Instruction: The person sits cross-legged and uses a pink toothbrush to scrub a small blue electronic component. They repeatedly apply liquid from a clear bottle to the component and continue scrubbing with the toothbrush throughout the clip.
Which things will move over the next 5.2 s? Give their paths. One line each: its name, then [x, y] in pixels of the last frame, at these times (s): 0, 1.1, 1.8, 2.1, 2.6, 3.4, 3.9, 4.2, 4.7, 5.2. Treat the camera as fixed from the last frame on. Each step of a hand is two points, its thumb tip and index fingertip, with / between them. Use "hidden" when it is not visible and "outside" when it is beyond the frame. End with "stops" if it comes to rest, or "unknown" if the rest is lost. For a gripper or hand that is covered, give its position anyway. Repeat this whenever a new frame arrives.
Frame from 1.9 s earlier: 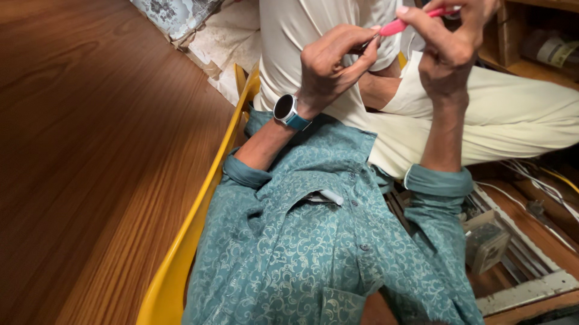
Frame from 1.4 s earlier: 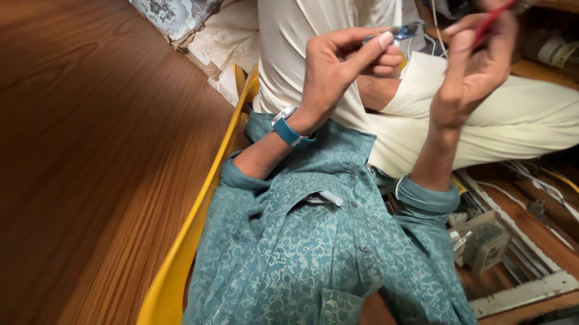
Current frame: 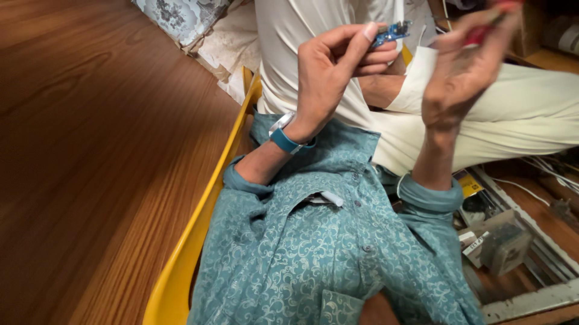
pink toothbrush: [487, 27] [444, 30] [441, 28] [430, 36] [421, 41] [435, 37] [424, 18] [425, 18] [431, 19] [449, 27]
small blue circuit board: [390, 34] [373, 19] [368, 20] [371, 15] [373, 15] [370, 20] [377, 22] [379, 24] [378, 25] [379, 19]
left hand: [368, 32]/[385, 26] [352, 29]/[363, 10] [346, 25]/[363, 11] [348, 22]/[364, 8] [348, 22]/[365, 8] [346, 25]/[362, 12] [353, 29]/[365, 14] [354, 29]/[367, 10] [354, 26]/[369, 8] [351, 22]/[366, 8]
right hand: [439, 21]/[448, 3] [409, 37]/[392, 19] [405, 37]/[397, 7] [409, 40]/[387, 12] [395, 41]/[380, 25] [414, 28]/[424, 26] [391, 22]/[398, 4] [393, 29]/[398, 11] [398, 6]/[401, 21] [442, 29]/outside

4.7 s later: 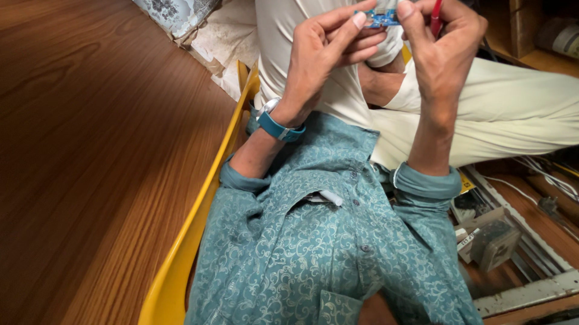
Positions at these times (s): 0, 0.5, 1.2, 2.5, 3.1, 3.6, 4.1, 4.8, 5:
pink toothbrush: [436, 14] [454, 22] [382, 38] [408, 2] [435, 18] [432, 27] [431, 26] [449, 14] [444, 12]
small blue circuit board: [382, 19] [383, 13] [383, 3] [377, 4] [385, 11] [385, 24] [382, 21] [372, 18] [368, 22]
left hand: [358, 19]/[372, 2] [354, 15]/[370, 1] [344, 11]/outside [345, 11]/outside [352, 13]/[375, 8] [370, 36]/[377, 11] [359, 24]/[375, 6] [355, 18]/[372, 5] [354, 18]/[371, 5]
right hand: [404, 0]/[405, 16] [448, 25]/outside [365, 52]/[387, 21] [414, 45]/[421, 6] [406, 6]/outside [411, 11]/[422, 4] [414, 9]/[423, 5] [426, 26]/[401, 10] [432, 15]/outside

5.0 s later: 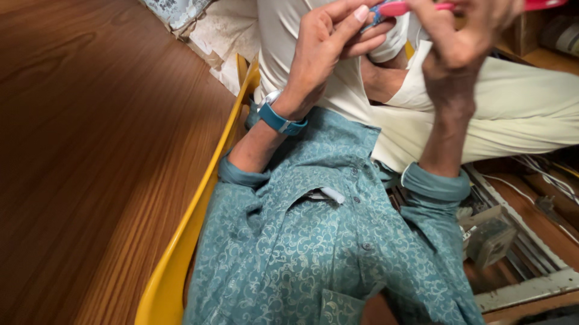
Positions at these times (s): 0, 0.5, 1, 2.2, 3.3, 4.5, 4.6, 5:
pink toothbrush: [457, 6] [449, 12] [442, 20] [397, 8] [401, 7] outside outside outside
small blue circuit board: [376, 15] [376, 18] [388, 15] [370, 23] [375, 23] [368, 27] stops
left hand: [362, 11]/outside [361, 10]/outside [364, 14]/[383, 0] [375, 28]/[389, 4] [376, 32]/[389, 6] stops
right hand: [444, 9]/outside [413, 18]/[412, 12] [404, 13]/[412, 7] [444, 11]/outside [441, 5]/outside [429, 17]/[407, 5] [434, 17]/outside [435, 19]/outside

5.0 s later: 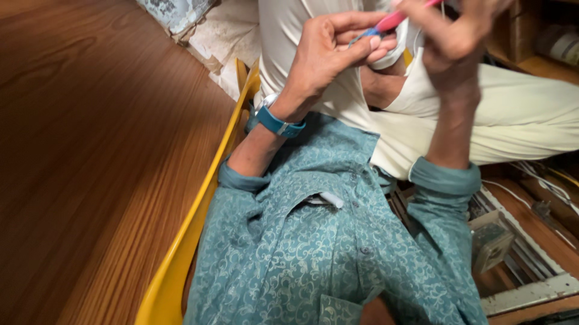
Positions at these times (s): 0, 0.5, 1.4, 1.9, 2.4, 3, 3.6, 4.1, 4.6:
pink toothbrush: [427, 4] [398, 17] [456, 32] [404, 17] [423, 33] [422, 33] [449, 45] [451, 54] [456, 55]
small blue circuit board: [369, 33] [372, 33] [404, 84] [390, 67] [405, 76] [414, 74] [417, 86] [421, 92] [425, 94]
clear spray bottle: [561, 45] [561, 45] [561, 45] [568, 63] [575, 79] [554, 82] [468, 73] [449, 73] [441, 79]
left hand: [376, 39]/[388, 13] [374, 38]/[386, 14] [396, 85]/[407, 79] [386, 70]/[396, 61] [398, 77]/[404, 70] [407, 76]/[419, 65] [405, 84]/[418, 74] [409, 89]/[420, 80] [414, 89]/[425, 81]
right hand: [432, 25]/[409, 5] [423, 26]/[408, 6] [480, 13]/outside outside outside [545, 125]/[562, 117] [452, 69]/[572, 39] [446, 59]/[552, 30] [447, 60]/[538, 36]

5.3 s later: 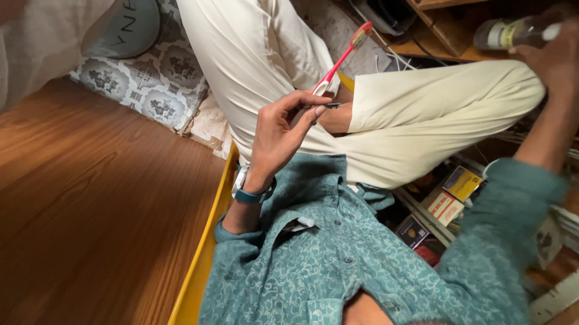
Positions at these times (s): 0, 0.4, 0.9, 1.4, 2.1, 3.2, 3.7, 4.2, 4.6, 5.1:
pink toothbrush: [335, 69] [332, 72] [339, 69] [323, 85] [306, 82] [318, 49] [295, 59] [293, 62] [291, 65] [285, 65]
small blue circuit board: [329, 106] [330, 109] [333, 106] [283, 74] [285, 71] [284, 73] [276, 74] [275, 74] [273, 76] [264, 81]
clear spray bottle: [516, 34] [511, 24] [504, 10] stops
left hand: [321, 109]/[326, 99] [321, 110]/[326, 101] [326, 109]/[332, 101] [272, 79]/[281, 64] [277, 77]/[283, 60] [267, 79]/[281, 64] [260, 75]/[282, 68] [255, 77]/[278, 68] [257, 76]/[282, 67] [231, 80]/[271, 67]

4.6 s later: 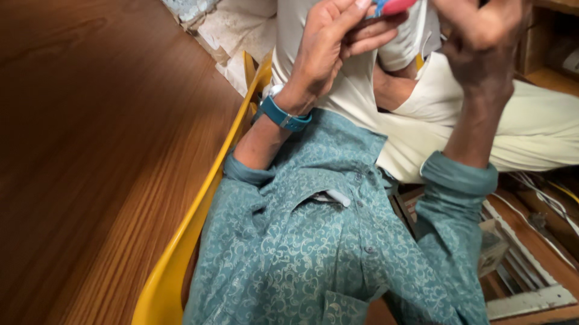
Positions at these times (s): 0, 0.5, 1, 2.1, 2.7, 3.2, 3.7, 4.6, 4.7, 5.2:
pink toothbrush: [400, 5] [386, 1] [435, 5] [466, 22] [460, 16] outside [377, 2] [406, 30] [410, 33] [429, 52]
small blue circuit board: [377, 8] [367, 9] [384, 1] [392, 0] [401, 29] [376, 11] [377, 23] [376, 20] [375, 7] [385, 7]
left hand: outside/[391, 2] outside outside/[388, 9] outside [384, 41]/outside [369, 21]/outside [370, 19]/outside [369, 16]/[377, 0] [368, 16]/outside [381, 22]/outside
right hand: [439, 24]/outside [444, 28]/outside [453, 25]/[424, 1] [462, 34]/[455, 4] [422, 18]/[433, 9] [453, 14]/outside [440, 17]/outside unknown

